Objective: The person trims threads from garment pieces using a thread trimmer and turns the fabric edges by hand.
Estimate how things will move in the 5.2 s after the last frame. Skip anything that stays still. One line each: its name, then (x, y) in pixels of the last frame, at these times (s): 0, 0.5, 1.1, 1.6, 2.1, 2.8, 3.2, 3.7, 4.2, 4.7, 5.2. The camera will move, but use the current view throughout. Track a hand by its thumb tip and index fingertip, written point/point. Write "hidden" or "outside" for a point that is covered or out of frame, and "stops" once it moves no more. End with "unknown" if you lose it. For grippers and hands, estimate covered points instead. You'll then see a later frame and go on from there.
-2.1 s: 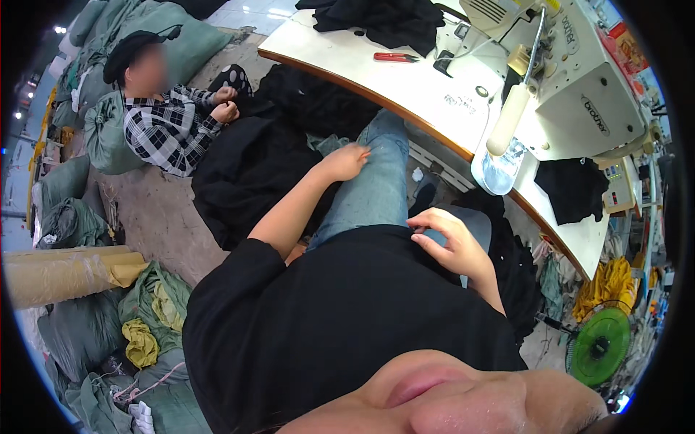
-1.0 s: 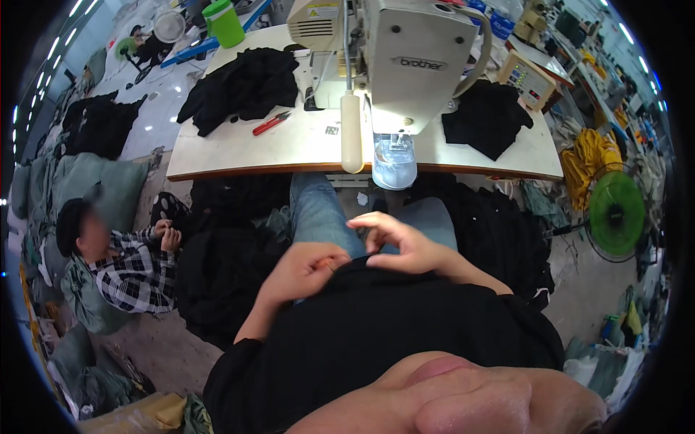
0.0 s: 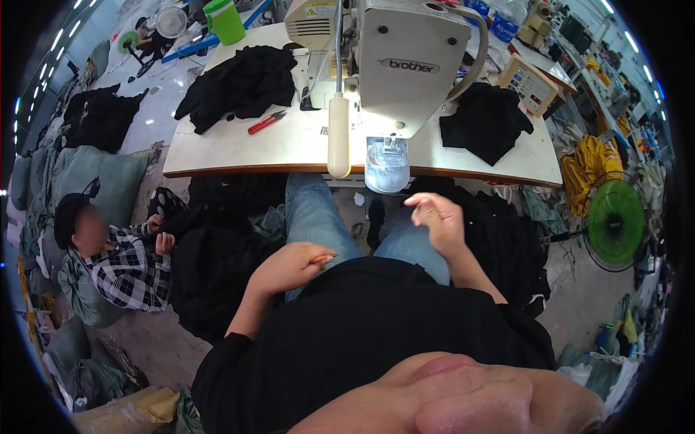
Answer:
orange thread trimmer: (324, 258) (338, 227) (330, 239) (325, 246) (336, 240) (406, 253) (353, 257) (319, 257) (359, 219) (392, 229) (304, 257)
left hand: (325, 258)/(332, 252) (334, 237)/(341, 231) (433, 238)/(440, 243) (319, 253)/(323, 242) (325, 244)/(330, 236) (407, 266)/(414, 259) (351, 258)/(361, 247) (317, 259)/(325, 254) (374, 214)/(377, 213) (400, 234)/(412, 231) (306, 259)/(312, 250)
right hand: (421, 202)/(407, 204) (444, 203)/(433, 204) (342, 221)/(341, 236) (443, 231)/(446, 231) (527, 176)/(527, 177) (403, 215)/(403, 218) (513, 188)/(509, 181) (550, 187)/(547, 183) (490, 200)/(487, 203) (410, 235)/(403, 238) (521, 204)/(519, 202)

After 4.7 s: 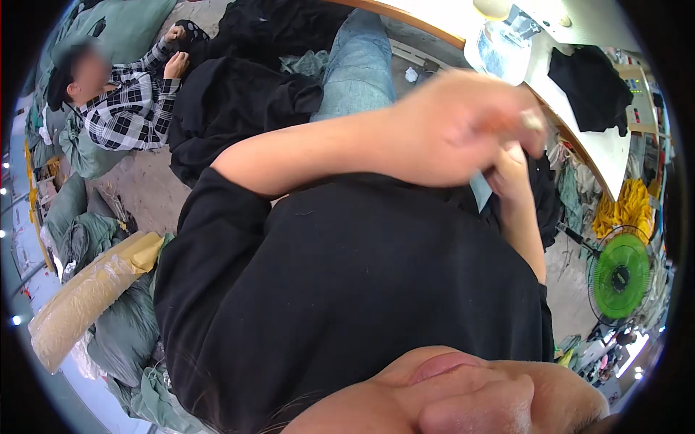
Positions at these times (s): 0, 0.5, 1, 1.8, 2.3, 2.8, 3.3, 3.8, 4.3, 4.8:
orange thread trimmer: (502, 125) (340, 108) (332, 120) (552, 224) (419, 135) (364, 110) (376, 106) (386, 102) (401, 132) (336, 70)
loose black thread: (375, 111) (371, 109) hidden hidden hidden (383, 113) (402, 109) (423, 106) (352, 88) (358, 86)
left hand: (511, 138)/(526, 145) (343, 111)/(353, 103) (339, 128)/(346, 116) (527, 202)/(543, 203) (403, 130)/(420, 120) (355, 113)/(363, 107) (448, 124)/(459, 120) (376, 101)/(378, 97) (413, 137)/(417, 138) (342, 74)/(346, 70)
right hand: (487, 140)/(476, 138) (585, 187)/(584, 184) (615, 234)/(618, 227) (436, 151)/(428, 140) (563, 173)/(561, 167) (621, 247)/(621, 248) (463, 114)/(461, 107) (453, 108)/(446, 106) (391, 131)/(380, 90) (403, 118)/(402, 112)

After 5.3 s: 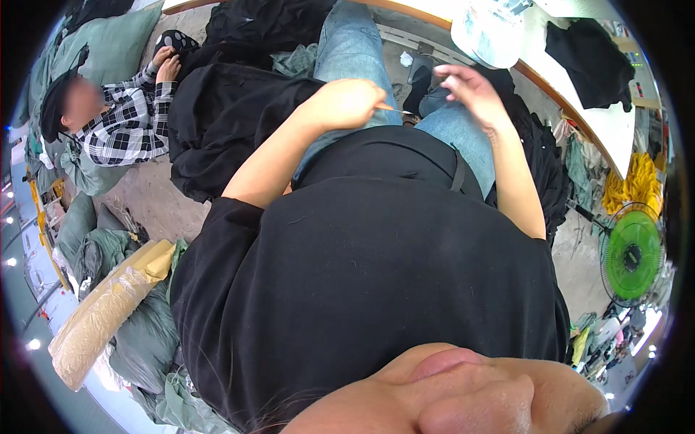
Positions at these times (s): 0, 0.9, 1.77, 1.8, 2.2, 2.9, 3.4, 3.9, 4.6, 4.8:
orange thread trimmer: (387, 107) (344, 99) hidden hidden hidden hidden hidden hidden hidden hidden
loose black thread: (383, 78) (441, 81) (386, 86) (384, 86) (358, 90) (374, 68) (364, 79) (364, 101) hidden hidden
left hand: (377, 105)/(377, 101) (340, 95)/(340, 86) (326, 69)/(330, 71) (327, 72)/(330, 70) (339, 78)/(344, 72) (370, 80)/(373, 68) (364, 86)/(371, 71) (340, 118)/(357, 112) (373, 126)/(384, 114) (360, 110)/(372, 93)
right hand: (448, 83)/(441, 65) (466, 77)/(454, 74) (433, 120)/(436, 118) (444, 112)/(446, 110) (378, 88)/(366, 83) (391, 125)/(376, 105) (454, 103)/(449, 96) (450, 96)/(446, 91) stops

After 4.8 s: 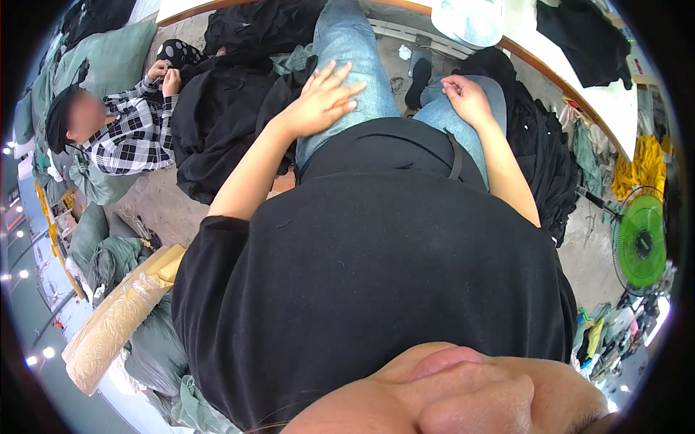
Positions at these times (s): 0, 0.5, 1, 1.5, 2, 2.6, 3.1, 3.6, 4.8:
orange thread trimmer: hidden hidden (270, 63) (399, 94) (536, 169) (541, 165) (534, 165) (532, 165) (525, 163)
left hand: (354, 106)/(365, 88) (399, 79)/(409, 73) (285, 55)/(307, 57) (475, 133)/(475, 127) (539, 191)/(526, 184) (550, 183)/(539, 168) (535, 182)/(530, 174) (536, 192)/(530, 194) (516, 166)/(516, 158)
right hand: (445, 86)/(443, 81) (446, 86)/(444, 80) (344, 98)/(329, 75) (458, 75)/(465, 57) (474, 71)/(482, 69) stops

